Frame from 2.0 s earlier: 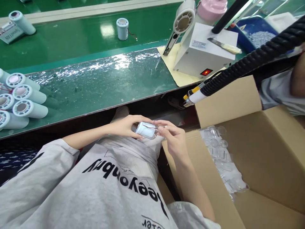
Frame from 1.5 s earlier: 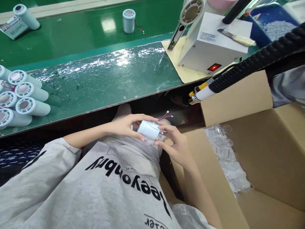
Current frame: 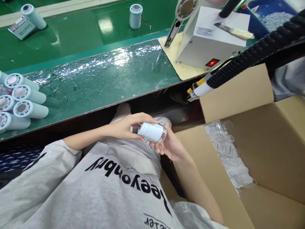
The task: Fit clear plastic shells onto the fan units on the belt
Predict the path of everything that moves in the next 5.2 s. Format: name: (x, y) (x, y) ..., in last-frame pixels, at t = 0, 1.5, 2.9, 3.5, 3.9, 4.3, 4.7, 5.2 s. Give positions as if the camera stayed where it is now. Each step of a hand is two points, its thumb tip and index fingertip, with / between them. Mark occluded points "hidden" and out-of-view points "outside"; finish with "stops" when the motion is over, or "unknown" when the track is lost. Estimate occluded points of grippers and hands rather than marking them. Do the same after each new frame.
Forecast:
light blue fan unit: (151, 132) hidden (136, 0) stops
light blue fan unit: hidden hidden (90, 92) (147, 122) (150, 124) (150, 127) (150, 130) (151, 131)
clear plastic shell: (156, 133) hidden (136, 1) stops

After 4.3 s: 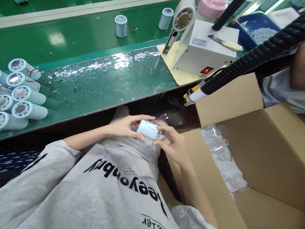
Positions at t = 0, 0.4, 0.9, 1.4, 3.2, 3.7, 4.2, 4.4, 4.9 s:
light blue fan unit: (148, 130) (148, 133) (149, 134) (149, 135) (102, 26) stops
light blue fan unit: (24, 68) (24, 68) (24, 68) (24, 68) (24, 68) (16, 73) (117, 102) (138, 122) (137, 133)
clear plastic shell: (155, 132) (153, 134) (153, 135) (154, 137) (103, 28) stops
left hand: (145, 142)/(157, 120) (143, 143)/(159, 124) (143, 144)/(159, 124) (144, 145)/(158, 128) (87, 47)/(77, 37) (34, 69)/(32, 68) (120, 86)/(122, 98) (145, 106)/(144, 121) (149, 122)/(143, 132)
right hand: (151, 141)/(154, 129) (157, 140)/(157, 127) (163, 129)/(155, 130) (159, 122)/(145, 138) unknown

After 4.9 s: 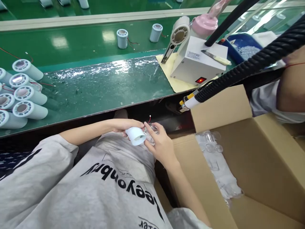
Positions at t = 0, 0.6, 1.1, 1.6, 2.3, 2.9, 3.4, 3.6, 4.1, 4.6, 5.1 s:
light blue fan unit: (135, 136) (140, 127) (143, 134) (146, 133) (146, 136) (149, 133) (174, 116) (172, 119) (163, 139) (158, 145) (156, 146)
clear plastic shell: (151, 134) (152, 136) (149, 138) (152, 136) (152, 138) (153, 136) (173, 119) (171, 122) (166, 141) (162, 147) (160, 148)
left hand: (147, 125)/(141, 136) (145, 137)/(148, 123) (140, 144)/(152, 130) (143, 143)/(153, 124) (141, 147)/(156, 128) (143, 143)/(157, 122) (170, 122)/(178, 111) (161, 126)/(172, 112) (148, 152)/(165, 128) (146, 156)/(168, 136) (149, 155)/(165, 138)
right hand: (144, 137)/(142, 124) (146, 134)/(145, 137) (156, 134)/(153, 142) (149, 143)/(150, 134) (153, 144)/(154, 131) (159, 133)/(155, 130) (181, 117)/(172, 118) (178, 121)/(173, 119) (177, 148)/(170, 136) (178, 146)/(164, 144) (176, 144)/(152, 145)

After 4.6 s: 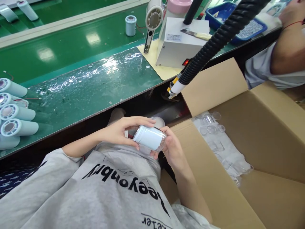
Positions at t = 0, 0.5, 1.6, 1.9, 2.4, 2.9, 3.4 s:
light blue fan unit: (149, 138) (148, 140) (157, 112) (156, 109) (152, 123) (147, 126) (152, 128)
clear plastic shell: (153, 139) (153, 141) (159, 113) (158, 110) (154, 124) (149, 126) (154, 129)
left hand: (139, 152)/(156, 127) (142, 150)/(155, 130) (152, 117)/(165, 104) (152, 115)/(163, 101) (147, 131)/(156, 111) (141, 136)/(152, 111) (145, 144)/(156, 110)
right hand: (167, 136)/(157, 135) (166, 134)/(146, 140) (158, 119)/(166, 116) (159, 117)/(166, 113) (159, 128)/(156, 116) (149, 137)/(151, 123) (155, 140)/(161, 118)

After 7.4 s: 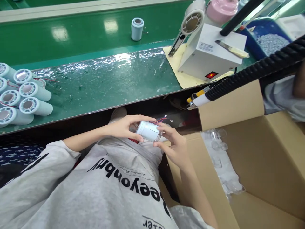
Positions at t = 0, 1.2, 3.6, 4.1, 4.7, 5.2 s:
light blue fan unit: (148, 131) (150, 136) (111, 18) (104, 25) stops
light blue fan unit: hidden (55, 78) (55, 78) (55, 85) (92, 84) (121, 128)
light blue fan unit: hidden hidden hidden hidden (103, 74) (107, 68)
clear plastic shell: (155, 134) (156, 138) (111, 16) (104, 26) stops
clear plastic shell: hidden hidden hidden hidden (146, 130) (143, 122)
left hand: (145, 144)/(158, 122) (143, 148)/(160, 129) (118, 26)/(111, 29) (73, 81)/(56, 78) (104, 80)/(102, 81) (130, 119)/(131, 123)
right hand: (151, 144)/(155, 130) (162, 125)/(155, 133) unknown

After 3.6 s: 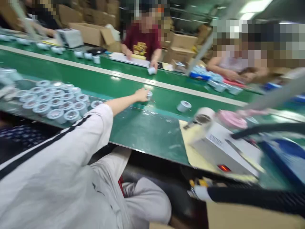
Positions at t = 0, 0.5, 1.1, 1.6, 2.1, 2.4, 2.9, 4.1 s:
light blue fan unit: (97, 104) (95, 108) (116, 122) (115, 168) (133, 173) (135, 178) (135, 182) (137, 187)
clear plastic shell: (149, 95) (143, 98) stops
clear plastic shell: hidden hidden (136, 184) (138, 173) (143, 184) (142, 184) (141, 188) (141, 192)
left hand: (152, 96)/(148, 94) (107, 109)/(99, 102) (126, 121)/(125, 120) (127, 164)/(127, 167) (132, 190)/(143, 172) (129, 191)/(147, 176) (126, 194)/(149, 178) (126, 195)/(149, 183)

